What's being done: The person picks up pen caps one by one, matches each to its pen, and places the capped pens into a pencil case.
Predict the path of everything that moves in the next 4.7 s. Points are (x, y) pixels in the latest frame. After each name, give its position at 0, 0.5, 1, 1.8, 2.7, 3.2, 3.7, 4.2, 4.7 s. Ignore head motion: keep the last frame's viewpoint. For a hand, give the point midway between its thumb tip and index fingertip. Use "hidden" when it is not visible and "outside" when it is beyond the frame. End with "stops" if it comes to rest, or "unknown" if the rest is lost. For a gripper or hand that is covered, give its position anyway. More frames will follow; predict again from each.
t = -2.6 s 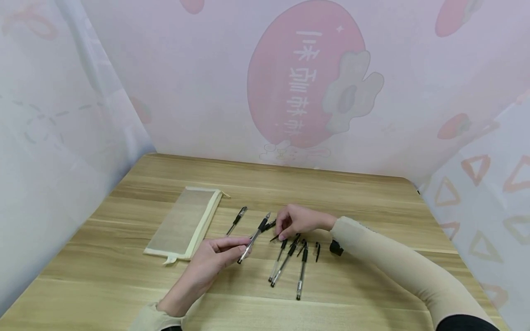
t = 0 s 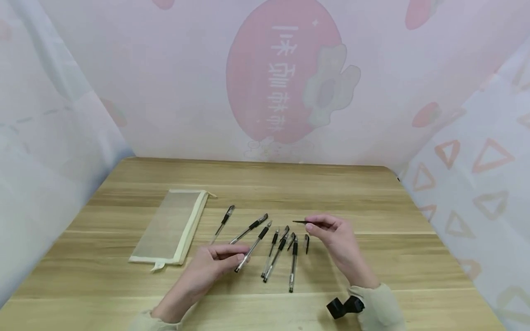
clear gel pen with black grip: (253, 246) (260, 253) (264, 259) (266, 261) (263, 247) (261, 237) stops
clear pen cap with black clip: (301, 222) (297, 226) (294, 228) (290, 238) (287, 237) (285, 234) (284, 234) (284, 237) (283, 239)
left hand: (240, 253) (245, 259) (249, 264) (251, 265) (238, 251) (225, 238) stops
right hand: (298, 223) (293, 226) (291, 226) (284, 234) (284, 233) (284, 232) (282, 233) (281, 236) (281, 237)

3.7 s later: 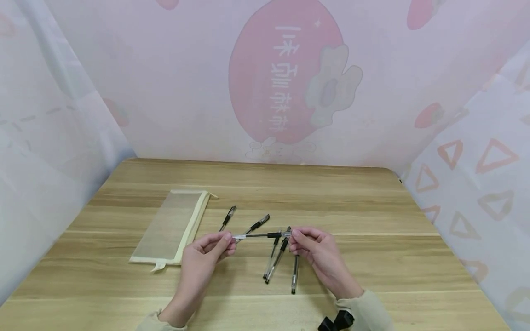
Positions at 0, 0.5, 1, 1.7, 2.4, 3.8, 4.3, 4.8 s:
clear gel pen with black grip: (261, 236) (261, 239) (261, 239) (262, 240) (262, 240) (268, 241) stops
left hand: (224, 235) (225, 237) (225, 238) (228, 238) (229, 238) (238, 246) (239, 248) (240, 250)

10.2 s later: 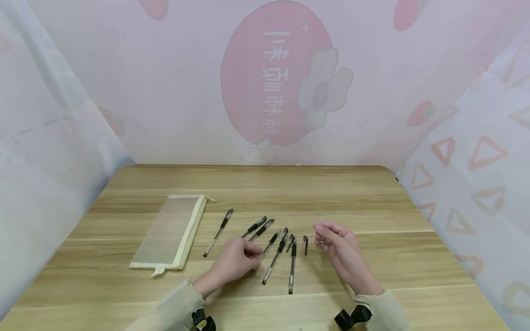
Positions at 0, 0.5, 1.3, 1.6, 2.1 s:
clear gel pen with black grip: (267, 248) (267, 246) (264, 239) (265, 237) (259, 236)

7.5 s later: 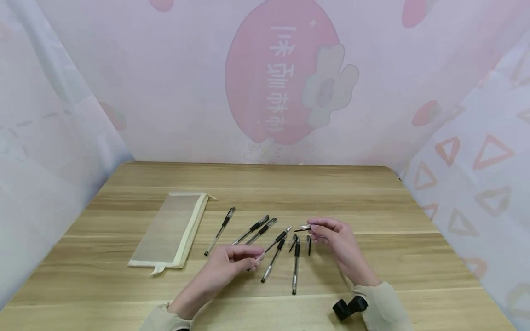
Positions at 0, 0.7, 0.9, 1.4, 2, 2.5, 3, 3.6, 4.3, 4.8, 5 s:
clear pen cap with black clip: (303, 228) (302, 233) (301, 234) (301, 235) (298, 239) (297, 237) (296, 235) (297, 236) stops
left hand: (254, 256) (257, 261) (257, 261) (256, 259) (255, 256) (248, 244) (243, 242) (243, 241) (244, 243) (248, 246) (249, 247)
right hand: (302, 224) (300, 227) (299, 228) (297, 230) (293, 234) (296, 234) (295, 232) (296, 232) (294, 235) stops

